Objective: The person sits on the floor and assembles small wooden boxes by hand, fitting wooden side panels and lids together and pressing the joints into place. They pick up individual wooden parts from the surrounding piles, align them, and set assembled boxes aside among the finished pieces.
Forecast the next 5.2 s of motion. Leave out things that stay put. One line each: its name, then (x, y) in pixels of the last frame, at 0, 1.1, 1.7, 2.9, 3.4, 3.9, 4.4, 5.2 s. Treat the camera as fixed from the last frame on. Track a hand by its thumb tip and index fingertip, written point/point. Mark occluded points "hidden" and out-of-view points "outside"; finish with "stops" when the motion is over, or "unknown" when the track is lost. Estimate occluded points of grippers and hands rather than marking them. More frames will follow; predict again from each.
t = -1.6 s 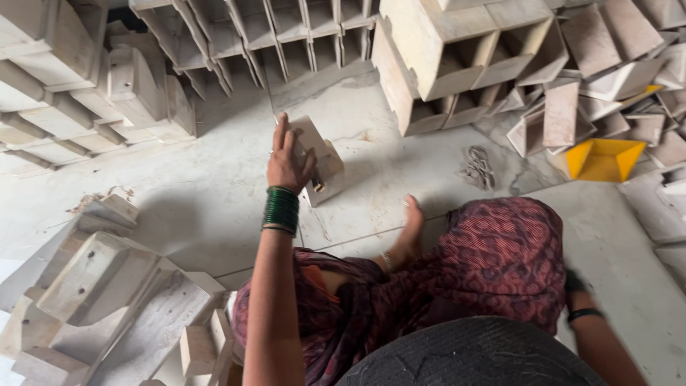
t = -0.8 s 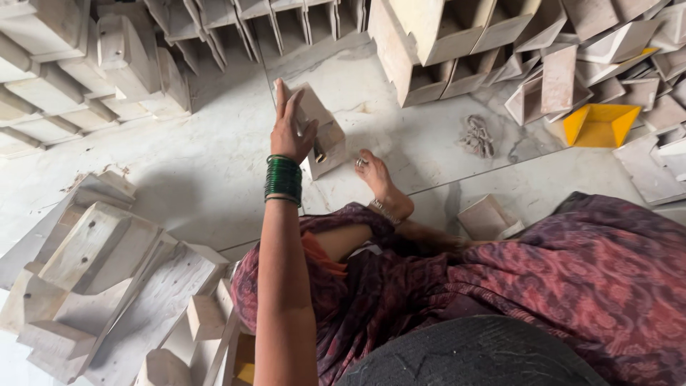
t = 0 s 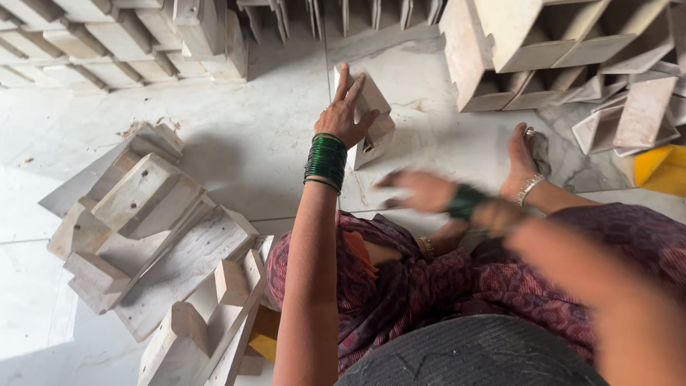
small wooden shelf bracket: (368, 116) (374, 119) (371, 120) (370, 122) (368, 122) (366, 120) (368, 123) (354, 124)
left hand: (375, 116)/(362, 71) (385, 127)/(372, 96) (378, 124)/(368, 96) (380, 128)/(368, 101) (372, 116)/(365, 99) (362, 113)/(361, 97) (364, 125)/(361, 95) (345, 141)/(345, 101)
right hand: (388, 207)/(379, 187) (362, 205)/(363, 207) (360, 215)/(354, 197) (357, 260)/(354, 256) (306, 224)/(308, 222) (351, 216)/(342, 201) (493, 170)/(492, 160) (405, 193)/(400, 172)

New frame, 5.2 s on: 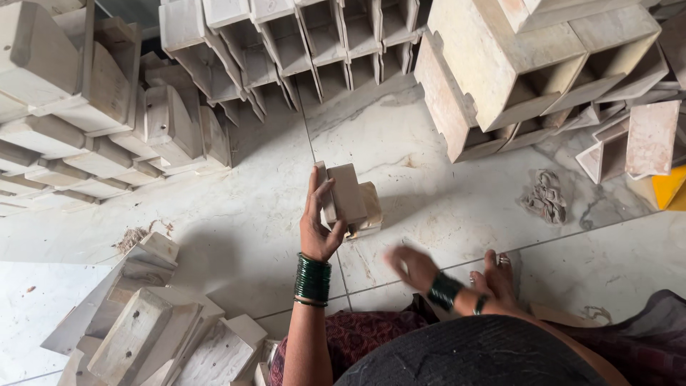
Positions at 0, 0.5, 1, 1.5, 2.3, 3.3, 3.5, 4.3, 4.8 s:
small wooden shelf bracket: (346, 199) (342, 202) (343, 201) (345, 202) (364, 207) (371, 207) (376, 208) (367, 218) (369, 218)
small dark sandpaper piece: (353, 235) (353, 235) (353, 235) (353, 235) (367, 242) hidden hidden hidden hidden
left hand: (340, 217)/(332, 179) (335, 220)/(325, 185) (341, 215)/(316, 182) (413, 295)/(394, 291) (425, 308)/(407, 300) (373, 245)/(345, 215) (379, 246)/(348, 213) (365, 255)/(341, 213) (368, 256)/(346, 212)
right hand: (412, 251)/(403, 230) (357, 245)/(361, 207) (356, 243)/(357, 206) (363, 243)/(357, 195) (367, 246)/(364, 214) (377, 232)/(370, 226) (384, 231)/(379, 221) (371, 224)/(369, 211) (368, 225)/(367, 210)

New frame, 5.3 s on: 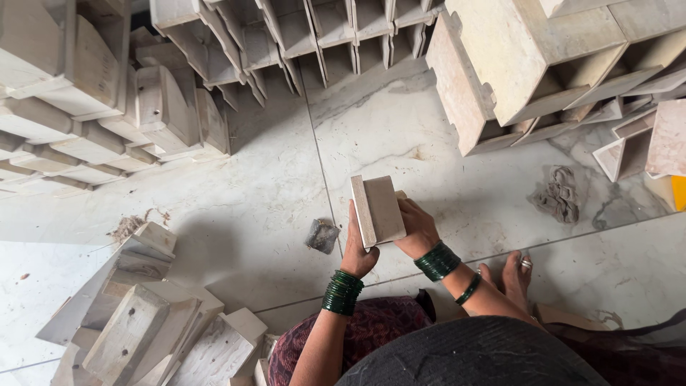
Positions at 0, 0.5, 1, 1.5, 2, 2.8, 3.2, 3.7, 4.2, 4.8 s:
small wooden shelf bracket: (377, 211) (385, 206) (387, 205) (389, 203) (396, 191) (390, 185) (389, 186) (385, 196) (383, 212) (383, 221)
left hand: (372, 245)/(352, 202) (389, 235)/(356, 199) (396, 235)/(357, 198) (406, 238)/(358, 213) outside outside outside outside outside/(179, 385) (388, 253)/(388, 233)
right hand: (387, 225)/(384, 218) (391, 227)/(388, 215) (392, 230)/(388, 225) (403, 223)/(396, 217) (410, 199)/(405, 191) (413, 194)/(404, 183) (409, 194)/(402, 185) (402, 206)/(395, 195) (397, 222)/(387, 212) (378, 237)/(372, 215)

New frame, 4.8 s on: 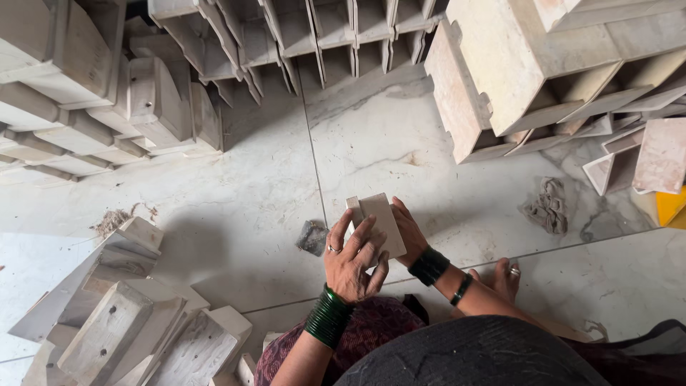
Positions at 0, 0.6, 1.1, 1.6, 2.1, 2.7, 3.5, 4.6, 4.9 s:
small wooden shelf bracket: (375, 225) (369, 229) (356, 223) (363, 210) (368, 218) (367, 229) (376, 226) (361, 201) (365, 199)
left hand: (379, 257)/(380, 237) (372, 251)/(375, 238) (349, 244)/(356, 231) (351, 220)/(360, 205) (361, 216)/(366, 202) (357, 242)/(349, 209) (370, 237)/(368, 198) (353, 225)/(347, 211) (354, 222)/(350, 210)
right hand: (369, 241)/(365, 219) (381, 257)/(370, 247) (379, 240)/(367, 238) (386, 225)/(377, 217) (387, 229)/(384, 219) (392, 250)/(384, 248) (395, 233)/(389, 227) (383, 205)/(374, 202) (383, 229)/(368, 230)

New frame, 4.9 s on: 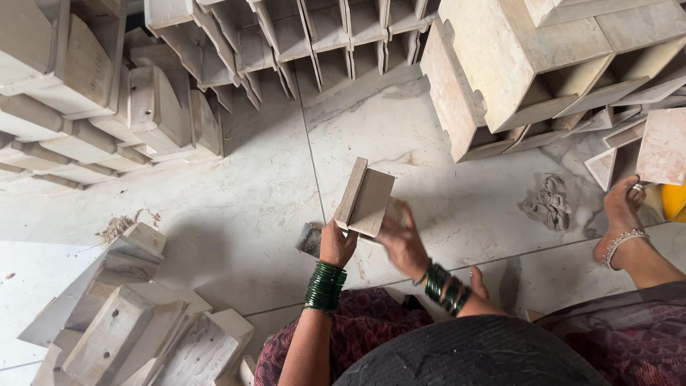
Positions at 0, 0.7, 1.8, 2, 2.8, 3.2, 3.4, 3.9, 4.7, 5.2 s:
left hand: (354, 224)/(351, 211) (357, 219)/(353, 205) (357, 223)/(352, 210) (359, 218)/(353, 204) (365, 221)/(352, 193) (363, 219)/(353, 197) (363, 217)/(354, 200) (361, 219)/(355, 206) stops
right hand: (384, 230)/(369, 231) (388, 216)/(375, 217) (383, 222)/(375, 221) (390, 195)/(384, 186) (381, 212)/(373, 206) (381, 219)/(377, 223) (373, 215)/(371, 212) (373, 228)/(361, 227) (387, 204)/(378, 198) (406, 212)/(389, 205)

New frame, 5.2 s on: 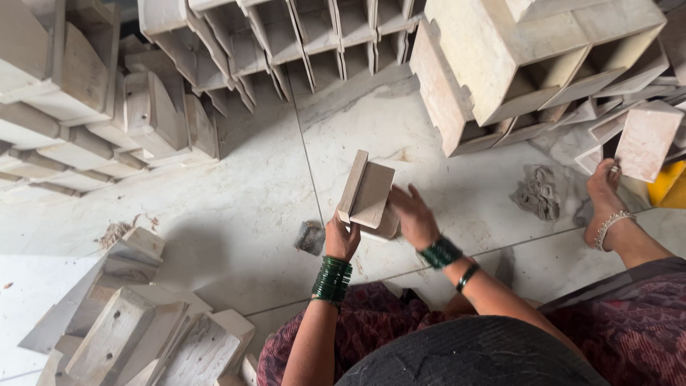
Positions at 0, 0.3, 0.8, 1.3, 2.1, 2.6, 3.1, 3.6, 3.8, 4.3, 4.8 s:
small dark sandpaper piece: hidden hidden hidden hidden (369, 185) (373, 167) stops
right hand: (401, 209)/(384, 202) (400, 214)/(384, 205) (399, 219)/(383, 211) (419, 178)/(409, 168) (377, 189)/(368, 189) (383, 178)/(375, 179) (376, 193)/(366, 195) (378, 196)/(364, 202) (384, 179)/(374, 180) (371, 200)/(360, 200) (391, 166)/(378, 166)

